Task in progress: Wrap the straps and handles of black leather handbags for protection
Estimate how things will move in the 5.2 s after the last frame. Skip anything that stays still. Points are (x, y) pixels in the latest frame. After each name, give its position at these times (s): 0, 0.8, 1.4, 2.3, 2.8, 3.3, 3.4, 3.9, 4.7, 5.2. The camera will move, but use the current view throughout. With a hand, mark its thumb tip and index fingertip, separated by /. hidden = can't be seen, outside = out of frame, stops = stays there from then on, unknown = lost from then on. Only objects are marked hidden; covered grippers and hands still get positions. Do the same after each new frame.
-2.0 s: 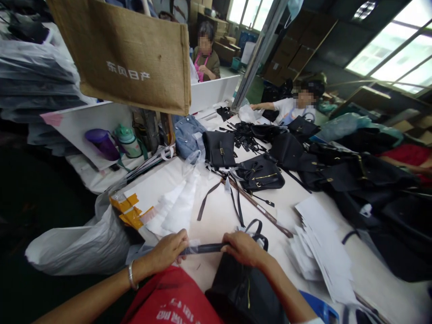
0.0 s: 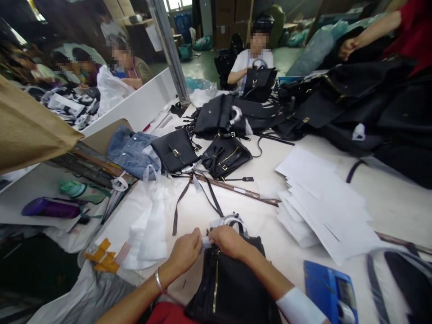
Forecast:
black leather handbag with gold zipper: (231, 284) (232, 272) (233, 270) (235, 268) (237, 270) (237, 281) (237, 282) (238, 269) (249, 256) (238, 268)
clear plastic strap sleeve: (205, 241) (209, 233) (219, 230) (198, 253) (187, 265) (188, 257) (191, 256) (204, 238) (230, 197) (256, 174)
left hand: (200, 239)/(199, 243) (209, 226)/(207, 229) (223, 220)/(223, 219) (230, 220)/(230, 222) (242, 225)/(240, 227) (236, 227)/(236, 229) (236, 227)/(237, 228) (213, 234)/(214, 240) (238, 187)/(239, 193) (204, 241)/(200, 240)
right hand: (214, 239)/(212, 240) (231, 232)/(224, 221) (238, 231)/(233, 230) (244, 229)/(239, 228) (249, 236)/(245, 222) (227, 247)/(218, 238) (223, 242)/(214, 233) (242, 218)/(235, 213) (219, 241)/(211, 248) (247, 192)/(250, 193)

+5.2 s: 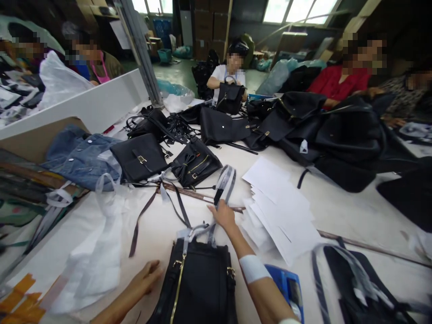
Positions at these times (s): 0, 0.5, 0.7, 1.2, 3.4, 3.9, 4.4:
black leather handbag with gold zipper: (198, 286) (191, 310) (185, 320) (198, 320) (189, 276) outside outside
small white wrapping paper sheet: hidden hidden hidden hidden (224, 204) (181, 296) (176, 297)
left hand: (164, 260)/(161, 259) (184, 276)/(185, 266) (179, 279)/(180, 276) (165, 320)/(165, 309) (168, 274)/(176, 273) (142, 291)/(155, 282) (141, 310)/(154, 307)
right hand: (213, 202)/(216, 203) (223, 273)/(226, 261) (222, 282)/(225, 270) (243, 273)/(238, 270) (233, 210)/(228, 205) (190, 308)/(190, 305) (181, 305)/(186, 282)

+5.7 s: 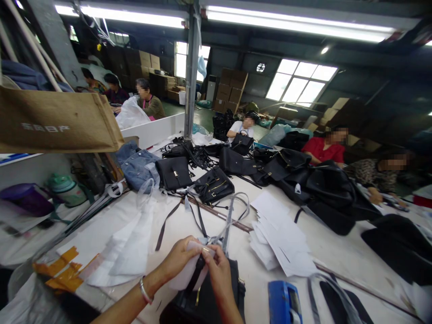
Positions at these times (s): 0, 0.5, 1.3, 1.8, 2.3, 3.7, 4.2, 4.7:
black leather handbag with gold zipper: (206, 295) (207, 250) (205, 311) (207, 302) (209, 300) (205, 304) (202, 298) (199, 292)
small white wrapping paper sheet: (200, 261) (200, 254) (204, 267) (206, 269) (207, 258) (206, 264) (207, 259) (208, 255)
left hand: (202, 248)/(202, 249) (196, 256)/(203, 255) (206, 265)/(211, 263) (209, 265)/(217, 251) (215, 269)/(215, 257) (212, 269)/(215, 261) unknown

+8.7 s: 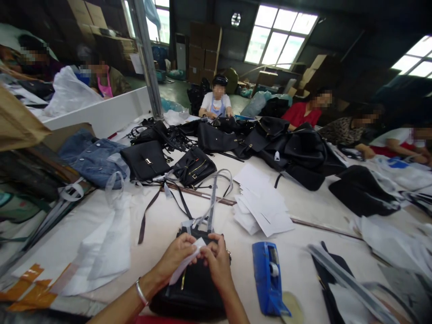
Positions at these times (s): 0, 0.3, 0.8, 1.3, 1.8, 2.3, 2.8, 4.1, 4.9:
black leather handbag with gold zipper: (196, 281) (193, 277) (187, 285) (203, 287) (211, 292) (210, 297) (208, 291) (187, 285) (194, 267)
small white wrapping paper sheet: (190, 257) (185, 257) (187, 259) (185, 250) (186, 254) (186, 254) (185, 255) (188, 255) (180, 252)
left hand: (198, 245)/(196, 244) (194, 240)/(194, 242) (189, 247)/(195, 257) (190, 253)/(193, 254) (193, 255)/(189, 260) (193, 255)/(190, 262) (192, 254)/(190, 261) (190, 259)/(190, 253) (182, 243)/(186, 247)
right hand: (204, 246)/(208, 238) (200, 244)/(201, 239) (201, 242)/(200, 238) (186, 261)/(190, 246) (283, 299)/(283, 293) (292, 313)/outside outside (194, 259)/(195, 247) (185, 248)/(186, 244)

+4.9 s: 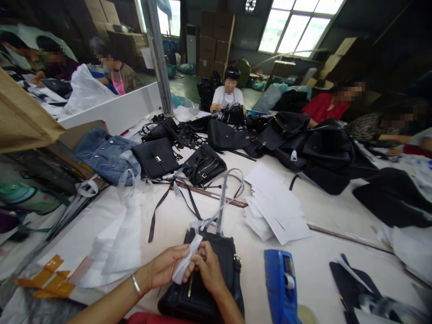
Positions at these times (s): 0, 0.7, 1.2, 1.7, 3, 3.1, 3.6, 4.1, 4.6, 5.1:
black leather handbag with gold zipper: (204, 283) (208, 258) (210, 247) (210, 247) (216, 271) (216, 271) (208, 281) (212, 289) (219, 304) (226, 309)
small white wrapping paper sheet: hidden hidden hidden hidden (249, 254) (251, 259) (209, 246) (224, 261) (227, 265) (245, 275)
right hand: (194, 255)/(194, 251) (202, 250)/(200, 244) (234, 249)/(233, 245) (233, 238)/(231, 235) (258, 266)/(254, 259) (263, 265)/(259, 257) (238, 261)/(242, 266) (246, 269)/(247, 259) (257, 282)/(249, 262) (263, 275)/(255, 271)

